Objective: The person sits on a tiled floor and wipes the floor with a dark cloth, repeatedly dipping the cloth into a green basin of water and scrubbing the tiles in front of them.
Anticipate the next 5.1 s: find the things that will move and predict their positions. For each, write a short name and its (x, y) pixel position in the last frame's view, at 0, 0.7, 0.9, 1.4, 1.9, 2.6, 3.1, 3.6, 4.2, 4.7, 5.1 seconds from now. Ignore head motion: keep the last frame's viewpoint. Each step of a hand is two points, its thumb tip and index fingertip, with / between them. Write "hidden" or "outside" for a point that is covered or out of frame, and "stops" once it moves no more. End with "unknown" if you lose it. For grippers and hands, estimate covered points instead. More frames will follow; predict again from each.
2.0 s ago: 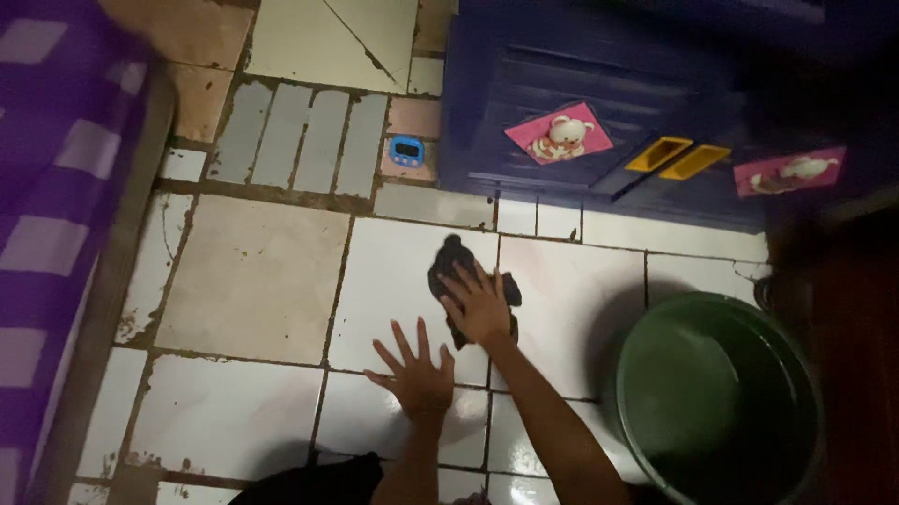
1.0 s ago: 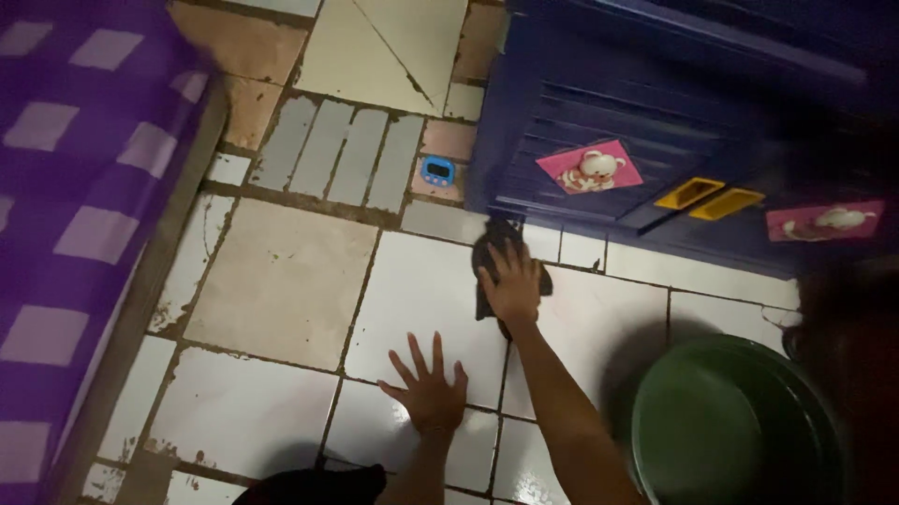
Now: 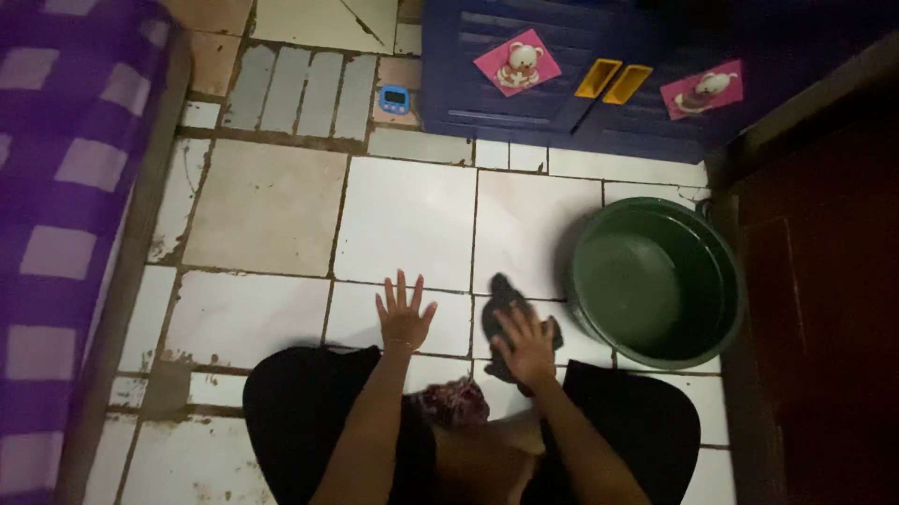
dark wiping cloth: (514, 323) (469, 331) (469, 321) (503, 331) (495, 311) (498, 328) (530, 317) (420, 304) (325, 266) (449, 283) (352, 255)
left hand: (436, 305)/(421, 276) (443, 336)/(418, 294) (444, 335)/(417, 293) (445, 339)/(419, 296) (444, 338)/(418, 296) (451, 333)/(422, 291) (449, 333)/(421, 291) (428, 292)/(414, 271) (356, 266)/(323, 254) (483, 303)/(476, 272) (376, 260)/(344, 239)
right hand: (494, 338)/(496, 311) (445, 349)/(443, 319) (445, 333)/(444, 303) (505, 330)/(497, 302) (500, 285)/(495, 257) (456, 335)/(464, 305) (491, 317)/(516, 294) (477, 269)/(451, 265) (470, 315)/(488, 288) stops

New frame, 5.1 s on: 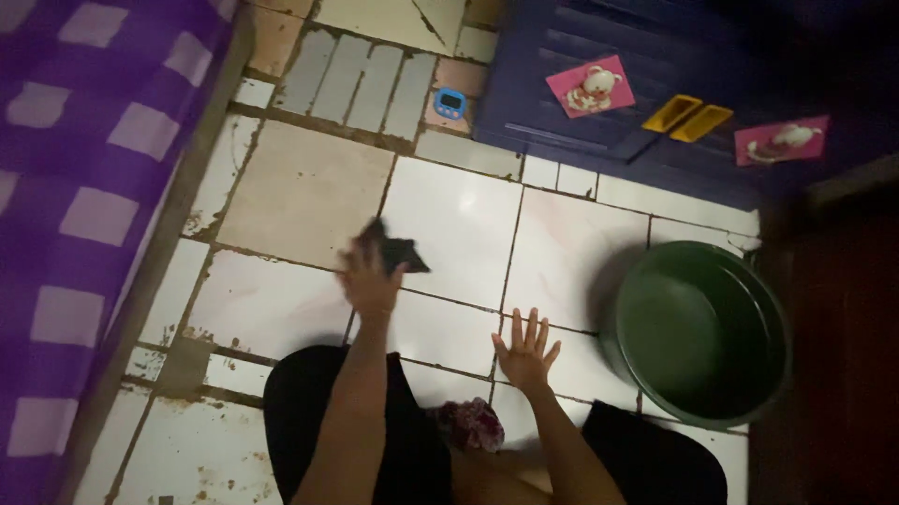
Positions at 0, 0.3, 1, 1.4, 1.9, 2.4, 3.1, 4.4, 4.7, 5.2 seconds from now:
dark wiping cloth: (385, 255) (426, 279) (419, 253) (454, 267) (421, 237) (474, 295) (403, 281) (504, 259) (471, 210) (482, 261)
left hand: (408, 265)/(379, 239) (453, 280)/(429, 261) (431, 259)/(410, 242) (496, 289)/(467, 254) (457, 247)/(435, 230) (496, 312)/(491, 304) (433, 282)/(425, 269) (525, 280)/(529, 267) (488, 226)/(487, 215) (506, 278)/(509, 264)
right hand: (493, 334)/(516, 310) (496, 335)/(515, 310) (493, 334)/(523, 310) (493, 336)/(522, 310) (494, 333)/(522, 310) (496, 335)/(524, 310) (495, 335)/(523, 308) (536, 277)/(542, 255) stops

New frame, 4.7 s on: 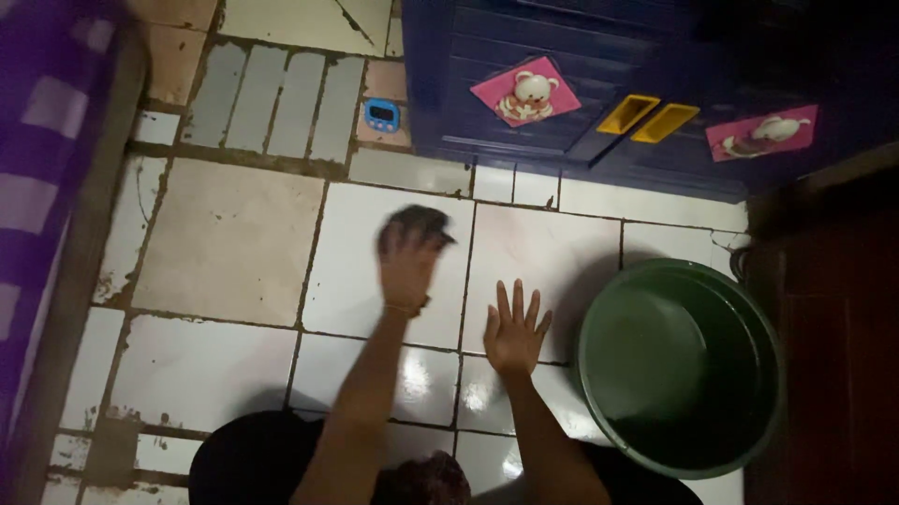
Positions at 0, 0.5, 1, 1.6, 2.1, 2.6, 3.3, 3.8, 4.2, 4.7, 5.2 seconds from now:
dark wiping cloth: (416, 238) (431, 299) (375, 223) (443, 273) (353, 224) (446, 270) (374, 270) (442, 223) (418, 272) (382, 237) (405, 323)
left hand: (436, 255)/(436, 242) (458, 316)/(462, 298) (402, 234)/(396, 219) (473, 292)/(470, 275) (383, 235)/(372, 220) (475, 288)/(475, 272) (412, 275)/(401, 261) (465, 242)/(465, 225) (452, 287)/(449, 268) (408, 253)/(402, 237) (439, 334)/(431, 320)

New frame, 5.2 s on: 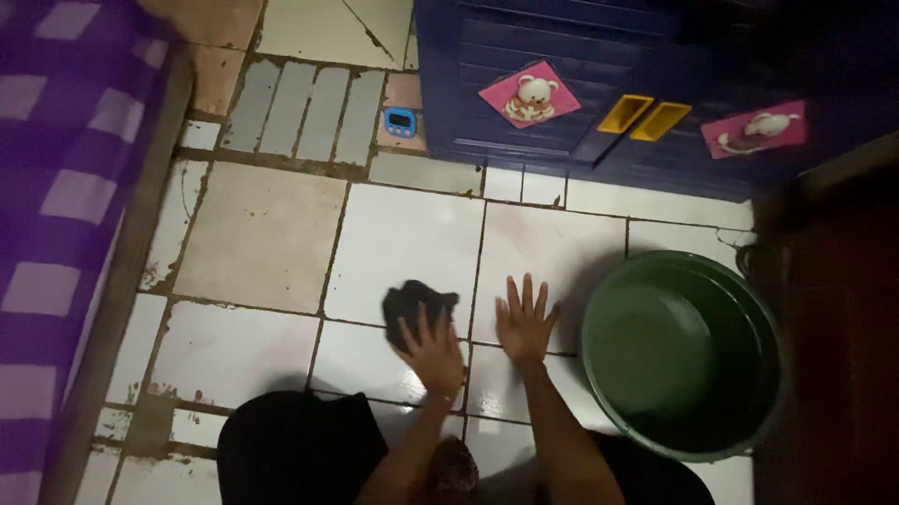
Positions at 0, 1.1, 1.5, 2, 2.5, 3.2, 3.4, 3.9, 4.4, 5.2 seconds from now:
dark wiping cloth: (417, 313) (539, 352) (460, 333) (476, 344) (525, 259) (468, 293) (523, 261) (428, 235) (466, 197) (506, 221)
left hand: (449, 324)/(442, 311) (426, 333)/(407, 307) (423, 333)/(405, 306) (423, 330)/(406, 304) (435, 332)/(409, 305) (435, 330)/(410, 305) (432, 329)/(409, 303) (425, 325)/(406, 299) (422, 320)/(404, 295) (416, 313)/(399, 289)
right hand: (500, 302)/(510, 279) (509, 359)/(533, 337) (448, 352)/(454, 324) (453, 366)/(470, 340) (504, 266)/(524, 240) (447, 312)/(461, 279) (500, 268)/(523, 245) (405, 254)/(412, 227) (443, 198)/(467, 179) (484, 233)/(503, 213)

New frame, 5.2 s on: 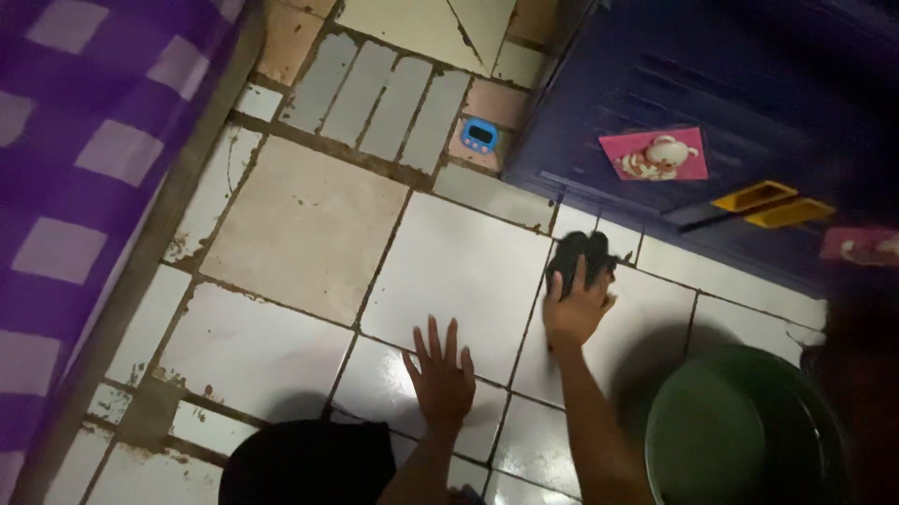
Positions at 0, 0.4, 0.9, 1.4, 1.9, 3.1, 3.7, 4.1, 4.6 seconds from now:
dark wiping cloth: (579, 267) (508, 376) (503, 379) (453, 294) (343, 234) (400, 227) (404, 236) (414, 206) (471, 258)
left hand: (466, 348)/(453, 319) (465, 349)/(453, 321) (434, 347)/(427, 307) (364, 296)/(322, 271) (360, 292)/(317, 267) (348, 283)/(316, 260) stops
right hand: (552, 274)/(576, 256) (490, 403)/(498, 374) (475, 394)/(493, 376) (432, 304)/(445, 277) (336, 258)/(335, 236) (388, 235)/(399, 210) (389, 244)/(401, 227) (398, 215)/(409, 197) (457, 259)/(469, 240)

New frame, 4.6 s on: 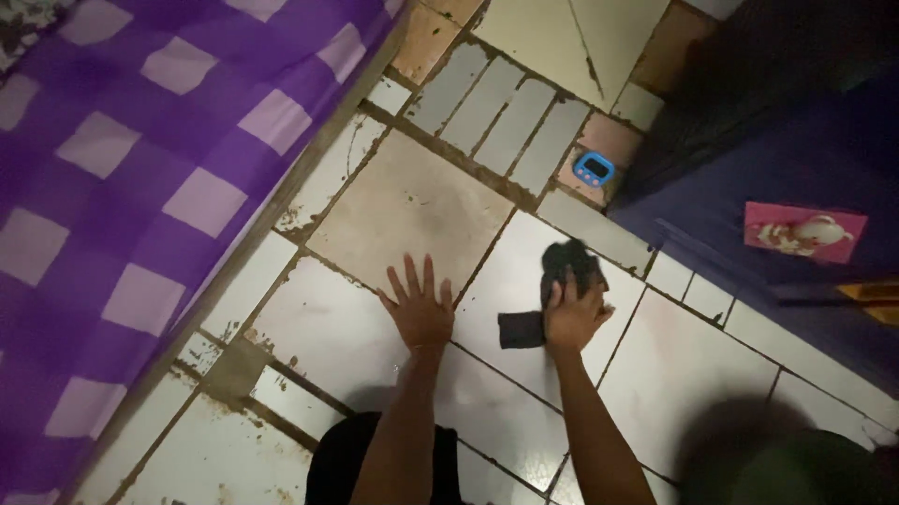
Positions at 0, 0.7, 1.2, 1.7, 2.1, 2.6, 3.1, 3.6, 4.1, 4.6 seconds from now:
dark wiping cloth: (563, 285) (568, 350) (550, 388) (651, 477) (599, 432) (672, 359) (663, 449) (566, 427) (595, 465) (525, 407)
left hand: (448, 279)/(427, 255) (447, 285)/(435, 257) (461, 314)/(452, 286) (553, 416)/(555, 381) (565, 429)/(567, 394) (571, 429)/(574, 392) (567, 423)/(571, 387) (540, 415)/(553, 385) (539, 414)/(530, 379) (558, 441)/(566, 406)
right hand: (550, 283)/(564, 267) (552, 359)/(566, 339) (514, 410)/(539, 382) (617, 477)/(645, 462) (565, 442)/(588, 423) (654, 350)/(681, 343) (631, 447)/(669, 443) (538, 433)/(562, 413) (572, 458)/(608, 452) (587, 419)/(587, 399)

